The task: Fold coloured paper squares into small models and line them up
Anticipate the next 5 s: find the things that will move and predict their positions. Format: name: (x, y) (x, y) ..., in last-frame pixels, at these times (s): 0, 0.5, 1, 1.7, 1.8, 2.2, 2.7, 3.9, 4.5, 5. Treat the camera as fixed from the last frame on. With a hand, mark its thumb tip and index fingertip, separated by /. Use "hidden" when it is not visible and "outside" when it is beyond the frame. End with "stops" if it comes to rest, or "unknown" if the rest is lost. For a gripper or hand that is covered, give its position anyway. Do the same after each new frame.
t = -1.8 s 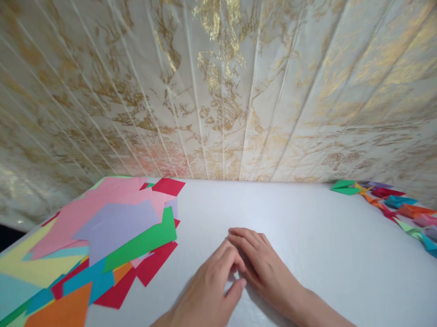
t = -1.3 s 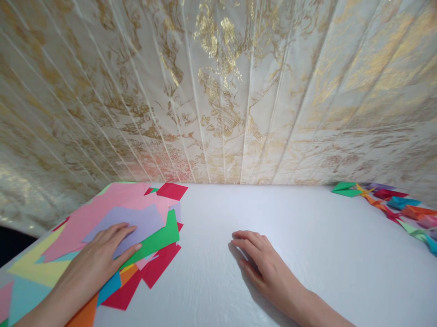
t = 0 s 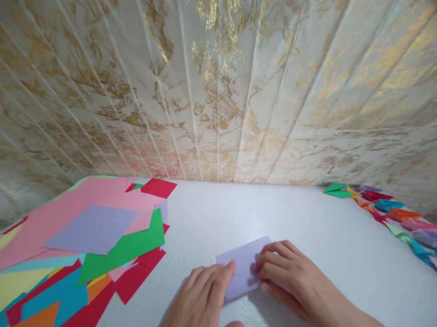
lavender paper square: (244, 268) (237, 259) (236, 259) (235, 259) (236, 260) (234, 260) (235, 258) (245, 257) (242, 268) (238, 251)
left hand: (239, 315)/(236, 263) (224, 295)/(238, 276) (221, 295)/(240, 274) (237, 317)/(236, 274) (241, 325)/(236, 275) (225, 294)/(240, 275) outside/(238, 273) (211, 277)/(221, 238) (232, 293)/(236, 276) (234, 305)/(228, 288)
right hand: (256, 276)/(257, 283) (240, 251)/(243, 251) (240, 245)/(244, 249) (240, 244)/(243, 249) (240, 244)/(243, 249) (242, 244)/(240, 250) (245, 259)/(238, 252) (270, 259)/(252, 230) (263, 263)/(248, 265) (247, 274)/(254, 287)

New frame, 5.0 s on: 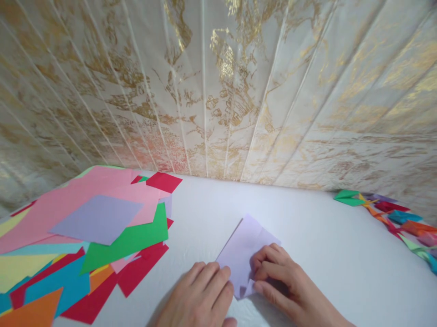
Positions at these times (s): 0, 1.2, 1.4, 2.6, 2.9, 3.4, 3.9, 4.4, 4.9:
lavender paper square: (246, 254) (246, 253) (246, 252) (246, 254) (249, 255) (226, 249) (222, 261) (221, 261) (221, 256)
left hand: (238, 309)/(232, 291) (235, 312)/(247, 293) (240, 317)/(250, 293) (244, 325)/(248, 298) (239, 319)/(248, 298) (212, 305)/(249, 280) (203, 293)/(237, 279) (211, 309)/(236, 273) (224, 308)/(232, 284)
right hand: (253, 279)/(259, 293) (253, 270)/(259, 281) (254, 271)/(259, 280) (257, 284)/(251, 272) (284, 282)/(260, 261) unknown

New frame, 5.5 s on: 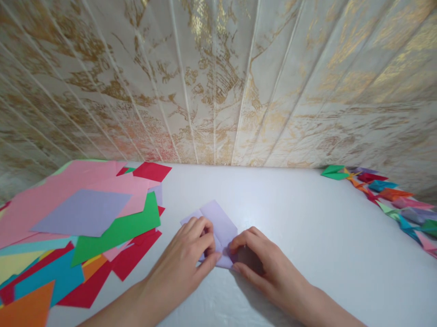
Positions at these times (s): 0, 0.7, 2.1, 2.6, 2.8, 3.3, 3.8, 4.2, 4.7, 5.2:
left hand: (214, 250)/(210, 261) (212, 249)/(210, 260) (215, 252)/(214, 255) (202, 255)/(214, 259) (207, 263)/(213, 264) (203, 256)/(210, 261) (202, 248)/(200, 257) (203, 247)/(199, 251) (201, 251)/(200, 247) (198, 257)/(202, 252)
right hand: (240, 263)/(230, 261) (253, 266)/(233, 279) (237, 279)/(221, 277) (257, 274)/(233, 285) (256, 276)/(225, 282) (238, 252)/(228, 253) (231, 241)/(236, 249) (233, 241)/(239, 247) (234, 242)/(232, 229) (227, 251)/(215, 239)

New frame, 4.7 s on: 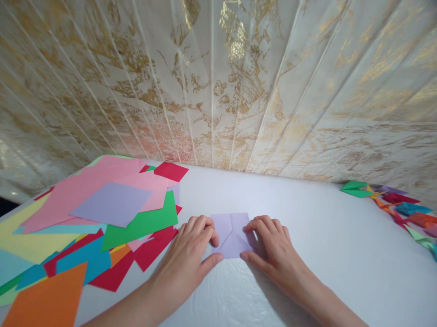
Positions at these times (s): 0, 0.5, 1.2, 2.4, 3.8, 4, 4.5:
lavender paper square: (230, 235) (226, 238) (245, 230) (245, 229) (245, 228) (244, 227) (246, 231)
left hand: (214, 253)/(214, 249) (211, 259)/(216, 255) (236, 254)/(247, 247) (240, 249)/(240, 258) (244, 249)/(249, 250) (243, 252)/(248, 249) (240, 258)/(249, 252)
right hand: (247, 249)/(246, 236) (241, 257)/(230, 243) (282, 259)/(270, 243) (256, 252)/(259, 258) (255, 254)/(255, 248) (255, 253)/(255, 247) (285, 266)/(259, 247)

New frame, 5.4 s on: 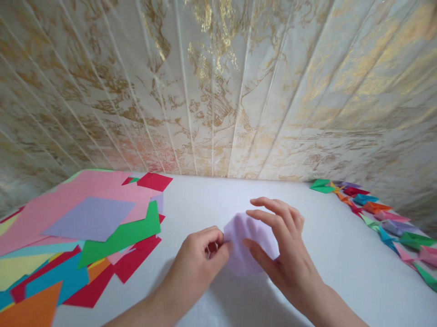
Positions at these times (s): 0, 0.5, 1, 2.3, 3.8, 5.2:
lavender paper square: (246, 243) (234, 224) (232, 226) (227, 235) (228, 235) (218, 236)
left hand: (231, 243)/(220, 258) (229, 282)/(226, 293) (217, 263)/(232, 260) (212, 279)/(228, 271) (218, 287)/(233, 271) (224, 295)/(230, 266)
right hand: (251, 235)/(246, 224) (236, 247)/(228, 250) (233, 256)/(226, 262) (232, 244)/(235, 249) (237, 251)/(235, 245) (239, 262)/(234, 246)

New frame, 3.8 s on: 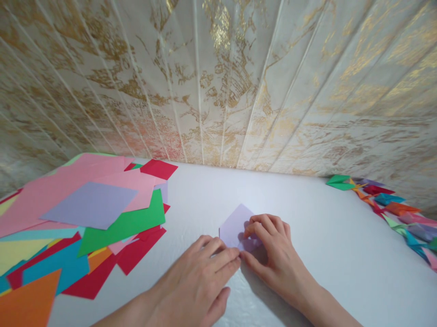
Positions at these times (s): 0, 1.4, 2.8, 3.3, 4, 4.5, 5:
lavender paper square: (238, 230) (227, 230) (215, 237) (220, 236) stops
left hand: (228, 286)/(244, 269) (234, 294)/(241, 262) (221, 261)/(225, 272) (215, 249)/(215, 256) (218, 246)/(223, 245) stops
right hand: (248, 247)/(246, 240) (250, 259)/(244, 241) (241, 266)/(235, 262) (238, 246)/(236, 250) (239, 248)/(231, 249) (237, 247)/(233, 249) (238, 244)/(234, 249)

